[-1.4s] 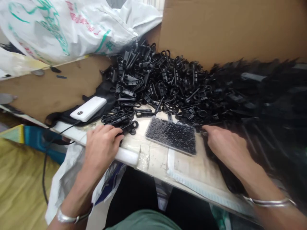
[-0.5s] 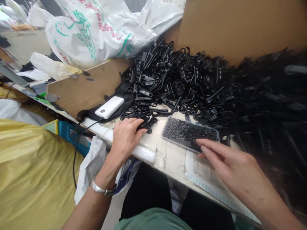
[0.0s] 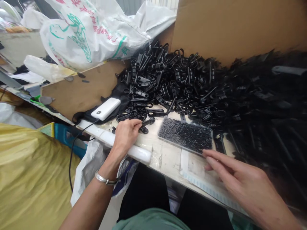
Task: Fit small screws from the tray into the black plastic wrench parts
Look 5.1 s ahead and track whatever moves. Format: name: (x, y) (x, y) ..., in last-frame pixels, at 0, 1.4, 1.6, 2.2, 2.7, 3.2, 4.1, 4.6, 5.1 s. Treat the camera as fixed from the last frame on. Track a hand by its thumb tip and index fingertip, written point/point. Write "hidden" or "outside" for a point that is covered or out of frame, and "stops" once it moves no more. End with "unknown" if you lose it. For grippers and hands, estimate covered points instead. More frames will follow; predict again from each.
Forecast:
black plastic wrench part: (143, 128) (158, 146) (158, 146) (182, 162) (194, 168) (194, 169) (188, 162) stops
left hand: (140, 124)/(143, 122) (142, 161)/(150, 155) (141, 161)/(149, 156) (167, 174)/(176, 169) (183, 193)/(190, 183) (180, 190)/(189, 180) (169, 153)/(177, 156) (168, 129)/(169, 136) (173, 132)/(173, 140)
right hand: (211, 159)/(203, 152) (159, 116)/(158, 118) (157, 116)/(155, 117) (207, 150)/(206, 155) (211, 170)/(206, 160) (207, 174)/(200, 161) (200, 141)/(199, 145) (202, 140)/(201, 146) (209, 144)/(206, 144)

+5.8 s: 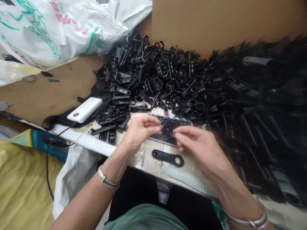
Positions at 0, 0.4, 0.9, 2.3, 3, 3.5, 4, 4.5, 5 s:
small screw: (174, 134) (176, 138) (177, 138) (167, 135) (166, 132) (165, 133) (164, 134) (167, 135) (168, 141)
left hand: (165, 129)/(161, 124) (172, 135)/(167, 129) (179, 139)/(174, 135) (163, 137)/(168, 138) (166, 132)/(164, 130) (161, 135)/(166, 129) (160, 136)/(164, 132) (163, 138)/(165, 128) (168, 139)/(161, 130)
right hand: (174, 134)/(173, 133) (178, 140)/(180, 135) (179, 138)/(180, 136) (168, 134)/(172, 133) (166, 134)/(169, 133) (166, 133)/(170, 131) (163, 136)/(167, 134) (165, 135)/(169, 134) (169, 141)/(172, 138)

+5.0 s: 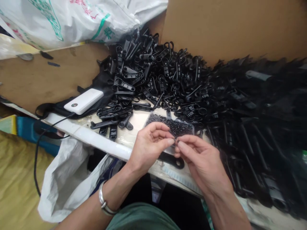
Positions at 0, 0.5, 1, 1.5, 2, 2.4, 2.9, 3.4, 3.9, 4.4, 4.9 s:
black plastic wrench part: (170, 159) (170, 159) (170, 159) (170, 159) (170, 159) (170, 159) (170, 159) (170, 159) (170, 159) (175, 163) (174, 164)
small screw: (176, 142) (178, 144) (176, 145) (179, 145) (179, 146) (180, 147) (181, 148) (182, 150) (182, 149) (189, 165) (184, 167)
left hand: (176, 141)/(169, 130) (179, 146)/(173, 133) (177, 146)/(173, 134) (178, 146)/(174, 135) (179, 148)/(174, 136) (180, 148)/(174, 136) (180, 149)/(176, 137) (178, 150)/(181, 142) (180, 151)/(183, 140) (165, 164)/(174, 160) (167, 168)/(175, 165)
right hand: (178, 143)/(179, 140) (179, 146)/(180, 141) (181, 149)/(178, 147) (183, 150)/(184, 145) (183, 150)/(184, 147) (186, 149)/(185, 148) (188, 151)/(185, 150) (187, 152)/(185, 150) (186, 150)/(186, 150) (195, 169)/(193, 169) (188, 173)/(185, 173)

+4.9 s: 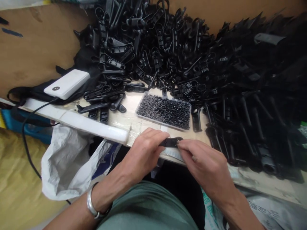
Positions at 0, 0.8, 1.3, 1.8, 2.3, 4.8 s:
black plastic wrench part: (169, 142) (168, 142) (166, 140) (165, 140) (171, 139) (206, 117)
left hand: (162, 146)/(169, 142) (162, 146)/(170, 148) (160, 145)/(170, 150) (158, 145)/(172, 149) (156, 146)/(177, 144) (115, 103)/(119, 107)
right hand: (183, 149)/(179, 149) (182, 145)/(177, 144) (180, 144)/(177, 149) (178, 142)/(178, 147) (193, 157)/(182, 149) unknown

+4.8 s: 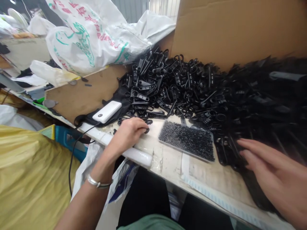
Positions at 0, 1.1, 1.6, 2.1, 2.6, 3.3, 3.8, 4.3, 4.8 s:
black plastic wrench part: (144, 130) (194, 166) (201, 169) (199, 171) (189, 166) stops
small screw: hidden hidden hidden hidden hidden hidden hidden (212, 145) (200, 144)
left hand: (145, 130)/(148, 133) (184, 168)/(191, 164) (191, 174)/(197, 167) (190, 175)/(196, 169) (183, 170)/(191, 166) (177, 140)/(179, 148) (184, 143)/(184, 150) (184, 136)/(186, 140) (191, 138)/(188, 133)

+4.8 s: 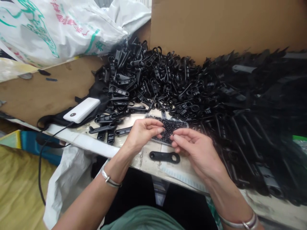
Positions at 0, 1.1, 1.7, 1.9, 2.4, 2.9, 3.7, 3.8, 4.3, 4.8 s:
small screw: (172, 135) (167, 132) (172, 136) (173, 137) (172, 139) (173, 141) (179, 161) (178, 162) hidden hidden
left hand: (165, 130)/(164, 126) (161, 131)/(163, 123) (170, 136)/(166, 125) (172, 136)/(167, 125) (173, 140)/(168, 128) (173, 141)/(171, 134) (160, 164)/(169, 157) (161, 164)/(169, 157) (161, 164)/(168, 158) (164, 164)/(171, 168)
right hand: (173, 136)/(174, 134) (167, 131)/(169, 130) (176, 138)/(176, 135) (175, 139)/(175, 136) (172, 140)/(173, 140) (174, 141)/(171, 142) (183, 163)/(181, 166) (182, 165)/(180, 167) (181, 167)/(182, 176) (177, 164)/(181, 175)

